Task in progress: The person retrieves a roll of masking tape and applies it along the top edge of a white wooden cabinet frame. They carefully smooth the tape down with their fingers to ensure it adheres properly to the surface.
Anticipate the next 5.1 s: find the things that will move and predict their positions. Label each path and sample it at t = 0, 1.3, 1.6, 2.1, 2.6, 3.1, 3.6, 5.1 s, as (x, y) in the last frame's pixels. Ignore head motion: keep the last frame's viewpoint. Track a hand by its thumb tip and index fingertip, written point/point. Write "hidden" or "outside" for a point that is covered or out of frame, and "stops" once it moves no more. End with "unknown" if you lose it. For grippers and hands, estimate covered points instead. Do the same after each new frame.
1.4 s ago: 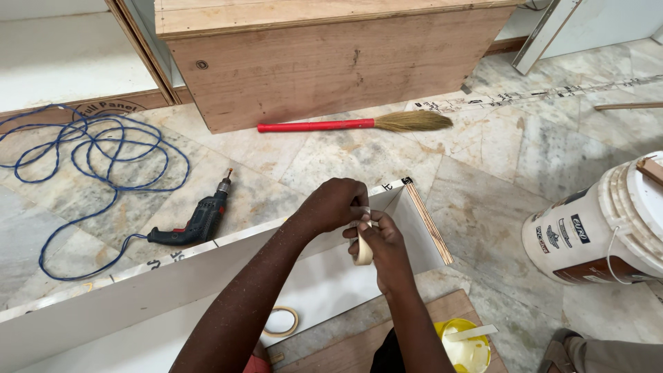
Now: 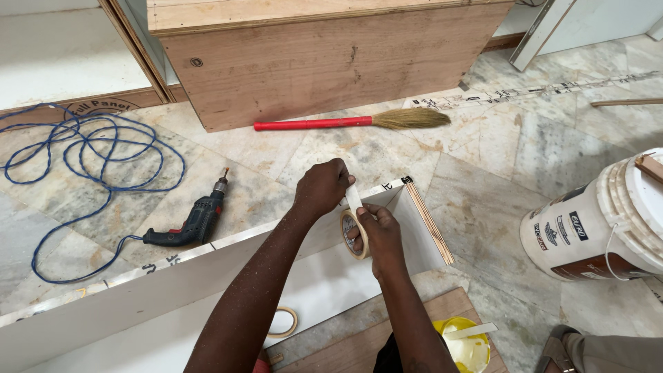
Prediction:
roll of cream masking tape: (354, 233) (349, 238) (350, 239) (348, 240) (326, 257) (349, 256) (337, 240) (334, 242)
left hand: (353, 179)/(342, 183) (351, 198)/(340, 199) (349, 197)/(340, 182) (350, 211)/(341, 196) (350, 211)/(340, 197) (345, 212)/(337, 185) (342, 202)/(328, 199) (331, 181)/(321, 186)
right hand: (360, 208)/(357, 209) (351, 208)/(354, 218) (350, 207)/(353, 216) (352, 207)/(350, 213) (340, 231)/(336, 233) (346, 242)/(344, 235) (340, 221)/(342, 209) (340, 217)/(335, 217)

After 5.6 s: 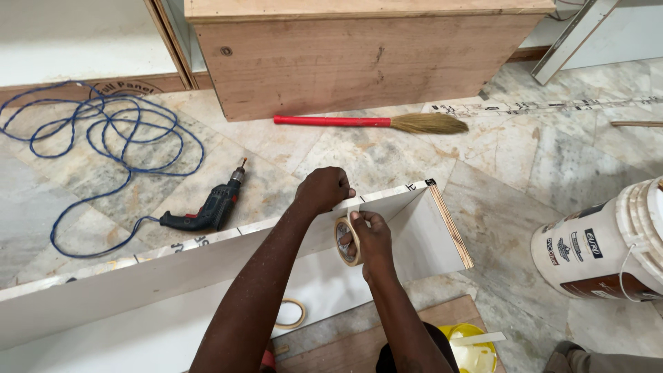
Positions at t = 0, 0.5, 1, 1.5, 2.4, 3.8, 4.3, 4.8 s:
roll of cream masking tape: (347, 239) (346, 239) (342, 240) (334, 242) (335, 255) (334, 239) stops
left hand: (353, 195)/(342, 193) (349, 199)/(345, 191) (350, 208)/(343, 193) (347, 217)/(341, 193) (342, 230)/(336, 203) (330, 182)/(325, 182) stops
right hand: (354, 210)/(352, 215) (351, 206)/(351, 215) (349, 206)/(349, 214) (351, 215)/(346, 215) (333, 241)/(339, 223) (339, 216)/(342, 211) (338, 217)/(339, 213) (335, 220)/(337, 215)

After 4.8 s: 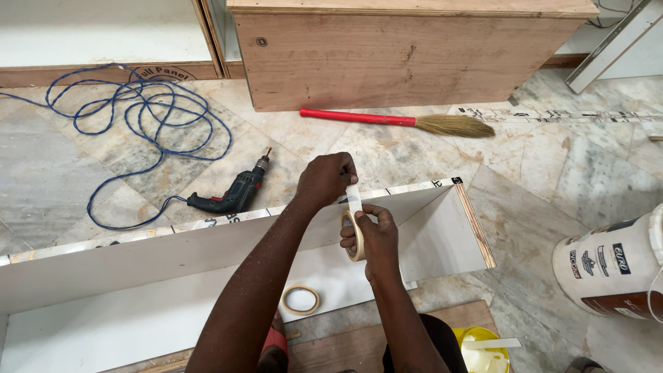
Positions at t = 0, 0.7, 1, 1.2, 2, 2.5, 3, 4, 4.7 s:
roll of cream masking tape: (353, 235) (346, 238) (345, 240) (345, 239) (334, 239) (321, 273) (332, 291) (331, 265) (332, 248)
left hand: (353, 180)/(349, 179) (347, 195)/(347, 192) (363, 189)/(347, 194) (357, 206)/(348, 196) (349, 210)/(340, 193) (343, 214)/(339, 191) (351, 196)/(329, 190) (300, 222)/(298, 212) (333, 192)/(324, 192)
right hand: (359, 213)/(360, 209) (352, 208)/(355, 219) (350, 206)/(353, 218) (351, 206)/(353, 215) (347, 211)/(342, 215) (335, 246)/(330, 249) (346, 267)/(342, 267) (321, 255)/(337, 234) (337, 225)/(339, 222)

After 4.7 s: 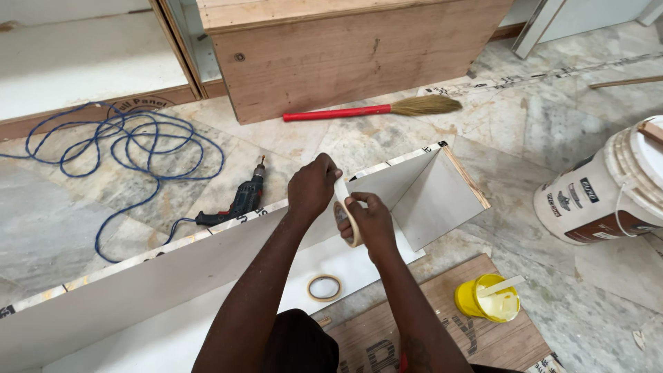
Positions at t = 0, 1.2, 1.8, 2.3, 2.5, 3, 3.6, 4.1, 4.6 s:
roll of cream masking tape: (347, 222) (342, 222) (340, 223) (338, 223) (338, 226) (336, 230) (323, 257) (374, 213) (354, 212)
left hand: (339, 172)/(330, 174) (334, 167)/(326, 171) (334, 189)/(326, 191) (341, 181)/(325, 190) (338, 195)/(328, 184) (338, 197)/(327, 184) (339, 200)/(331, 182) (342, 199)/(327, 182) (340, 194)/(330, 180)
right hand: (348, 198)/(348, 198) (341, 197)/(337, 200) (336, 195)/(335, 205) (337, 195)/(336, 205) (339, 195)/(335, 205) (338, 202)/(334, 207) (337, 227)/(332, 232) (374, 189)/(381, 193) (362, 181)/(363, 188)

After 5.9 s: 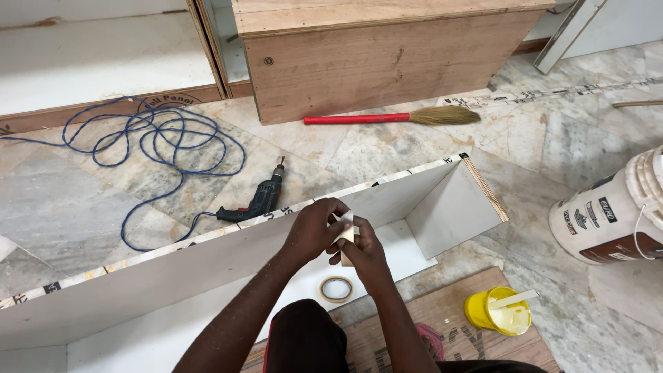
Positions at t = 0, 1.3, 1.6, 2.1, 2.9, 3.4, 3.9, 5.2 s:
roll of cream masking tape: (346, 241) (341, 228) (341, 228) (336, 229) (332, 231) (332, 233) (334, 238) (340, 282)
left hand: (348, 225)/(344, 215) (332, 175)/(324, 177) (332, 174)/(324, 176) (331, 176)/(322, 179) (329, 196)/(319, 195) (339, 203)/(328, 193) (340, 211)/(331, 191) (342, 200)/(330, 193)
right hand: (341, 240)/(340, 219) (341, 205)/(337, 205) (341, 206)/(337, 203) (342, 202)/(336, 205) (335, 202)/(338, 212) (339, 204)/(337, 211) (341, 210)/(336, 214) (346, 258)/(345, 259)

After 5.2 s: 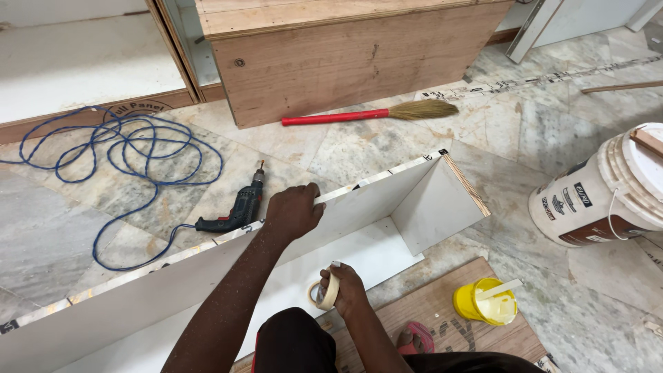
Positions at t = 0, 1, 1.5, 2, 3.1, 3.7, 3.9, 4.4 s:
roll of cream masking tape: (327, 289) (326, 285) (327, 284) (310, 262) (300, 247) stops
left hand: (324, 207)/(312, 200) (325, 191)/(315, 194) (317, 195)/(309, 200) (308, 240)/(298, 227) (288, 193)/(281, 196) (295, 207)/(285, 209) (294, 209)/(286, 210) (294, 192)/(286, 203)
right hand: (333, 265)/(331, 265) (327, 263)/(327, 260) (327, 262)/(328, 259) (313, 248)/(307, 233) (298, 226)/(302, 219) (294, 223)/(296, 230) stops

